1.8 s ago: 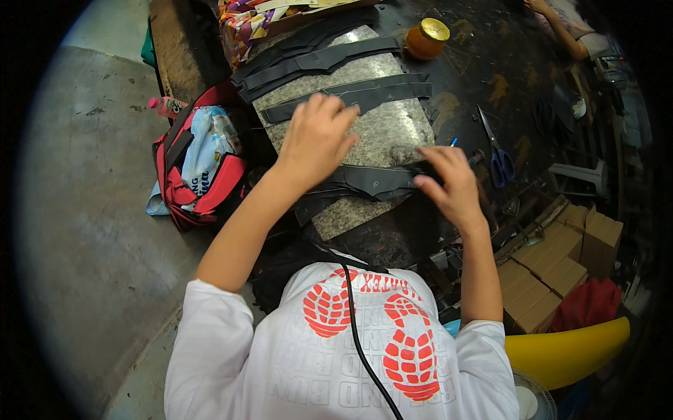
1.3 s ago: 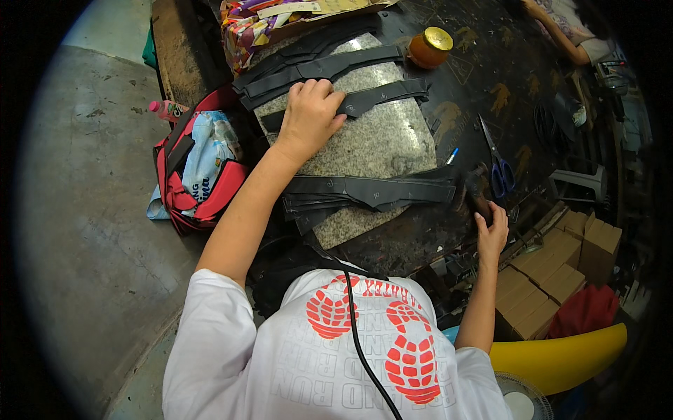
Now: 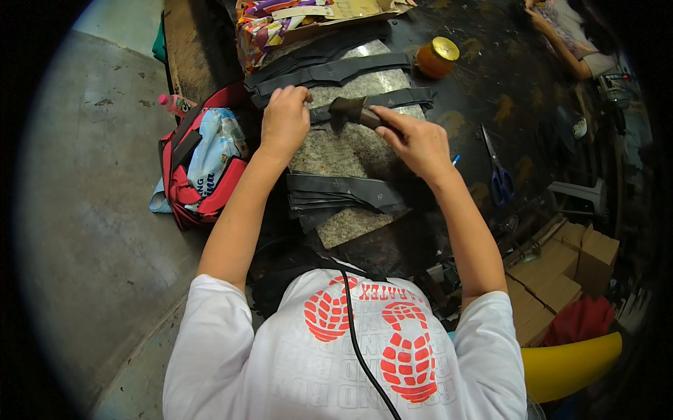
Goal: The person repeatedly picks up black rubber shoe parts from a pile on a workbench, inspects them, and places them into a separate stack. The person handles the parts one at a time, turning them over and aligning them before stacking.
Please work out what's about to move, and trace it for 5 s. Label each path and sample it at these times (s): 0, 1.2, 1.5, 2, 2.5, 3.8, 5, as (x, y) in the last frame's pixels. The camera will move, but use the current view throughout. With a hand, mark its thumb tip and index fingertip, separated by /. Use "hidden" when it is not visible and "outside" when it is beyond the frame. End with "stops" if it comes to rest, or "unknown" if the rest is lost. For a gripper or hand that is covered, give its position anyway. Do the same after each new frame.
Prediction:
dark metal hammer: (359, 113) (481, 197) (479, 195) (477, 193) (480, 168) (370, 131) hidden
black rubber shoe strip: (365, 104) (376, 193) stops
black rubber shoe strip: (334, 70) (334, 70) (342, 67) (346, 64) (381, 136) (355, 134) (395, 149)
left hand: (307, 105)/(310, 97) (358, 162)/(362, 140) (339, 85)/(342, 65) (345, 71)/(340, 68) (367, 153)/(371, 131) (317, 132)/(324, 126) (385, 148)/(387, 138)
right hand: (383, 132)/(381, 109) (405, 220)/(409, 174) (452, 195)/(462, 170) (474, 210)/(487, 192) (476, 179)/(482, 163) (385, 143)/(386, 126) (397, 160)/(401, 136)

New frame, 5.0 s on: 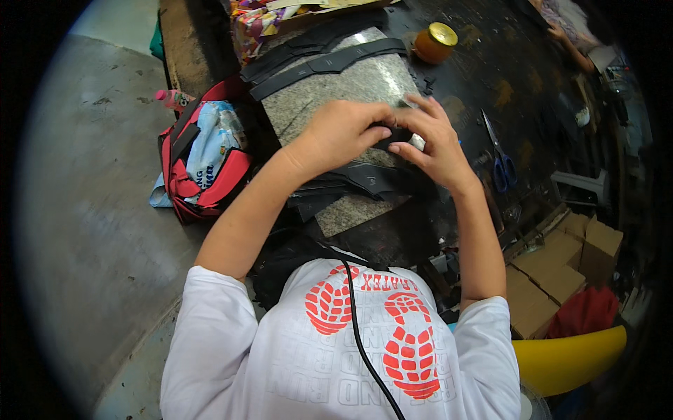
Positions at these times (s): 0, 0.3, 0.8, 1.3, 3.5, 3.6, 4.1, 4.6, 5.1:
dark metal hammer: hidden hidden hidden (482, 188) (407, 110) (421, 112) (477, 185) stops
black rubber shoe strip: (393, 134) (380, 129) (391, 139) (375, 176) hidden hidden hidden hidden hidden
black rubber shoe strip: (328, 63) (328, 63) (328, 63) (328, 63) (370, 111) (375, 112) (375, 109) (375, 109) hidden
stack of black rubber strips: (355, 186) (355, 186) (355, 186) (355, 186) (355, 186) (355, 186) (384, 182) (388, 184) (374, 115)
left hand: (383, 133)/(385, 123) (367, 129)/(363, 117) (361, 138)/(356, 123) (358, 197)/(373, 176) (353, 103)/(356, 89) (360, 105)/(361, 88) (377, 189)/(377, 164) (379, 191)/(366, 171) (364, 105)/(368, 82)
right hand: (396, 146)/(400, 122) (400, 125)/(403, 112) (415, 148)/(424, 138) (387, 207)/(381, 170) (419, 130)/(423, 112) (431, 135)/(436, 118) (465, 192)/(477, 174) (405, 196)/(417, 166) (404, 111)/(409, 76)

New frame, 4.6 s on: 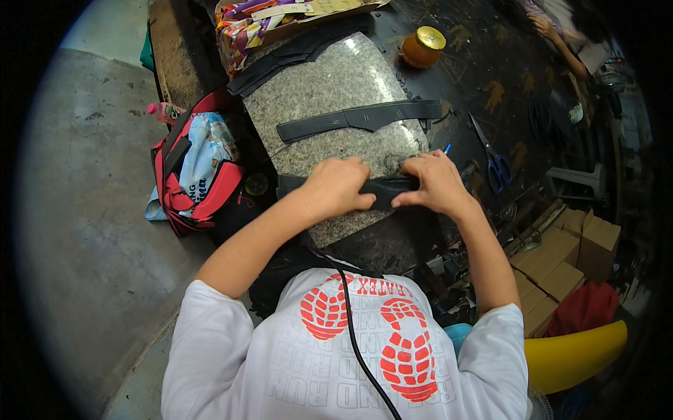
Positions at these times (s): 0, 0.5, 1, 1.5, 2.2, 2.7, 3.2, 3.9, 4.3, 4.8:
dark metal hammer: (471, 191) (474, 191) (476, 192) (476, 192) (483, 188) (468, 196) (479, 193) (402, 209) (376, 211) (369, 211)
stack of black rubber strips: (379, 193) (362, 124) (340, 125) (353, 126) stops
black rubber shoe strip: (294, 51) (294, 51) (294, 51) (290, 42) (366, 190) (371, 191) (375, 191) (359, 193) (351, 192) (351, 194)
black rubber shoe strip: hidden hidden hidden hidden (373, 217) (360, 225) stops
left hand: (370, 200)/(357, 180) (352, 114)/(355, 91) (323, 74)/(313, 48) (300, 43)/(302, 43) (348, 207)/(359, 184) (355, 205)/(364, 185) (359, 206)/(369, 192) (328, 205)/(335, 177) (295, 191)/(311, 164) (305, 177)/(318, 157)
right hand: (396, 204)/(408, 173) (393, 118)/(396, 82) (381, 146)/(401, 91) (473, 197)/(486, 177) (475, 200)/(484, 190) (466, 207)/(476, 196) (469, 211)/(475, 200) (408, 220)/(414, 198) (387, 222)/(391, 200) (381, 219)/(386, 198)

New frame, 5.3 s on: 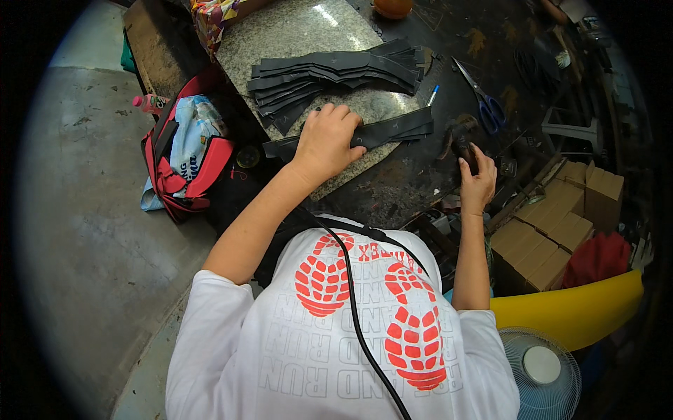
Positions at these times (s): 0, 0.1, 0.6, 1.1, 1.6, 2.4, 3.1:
dark metal hammer: (464, 147) (459, 144) (464, 143) (468, 142) (473, 140) (399, 148) (353, 156)
black rubber shoe strip: (365, 133) (367, 134) (354, 83) (334, 58) stops
black rubber shoe strip: (346, 145) (346, 145) (346, 145) (346, 145) (352, 141) (340, 146) (332, 148)
left hand: (358, 152)/(357, 125) (358, 151)/(357, 127) (324, 99)/(333, 65) (333, 122)/(323, 78) (339, 163)/(334, 134) (303, 151)/(307, 142) (313, 143)/(310, 129)
right hand: (460, 157)/(472, 143) (448, 154)/(463, 133) (387, 100)/(374, 63) (416, 108)/(431, 77) (468, 160)/(478, 151) (409, 169)/(412, 145) (375, 174)/(371, 149)

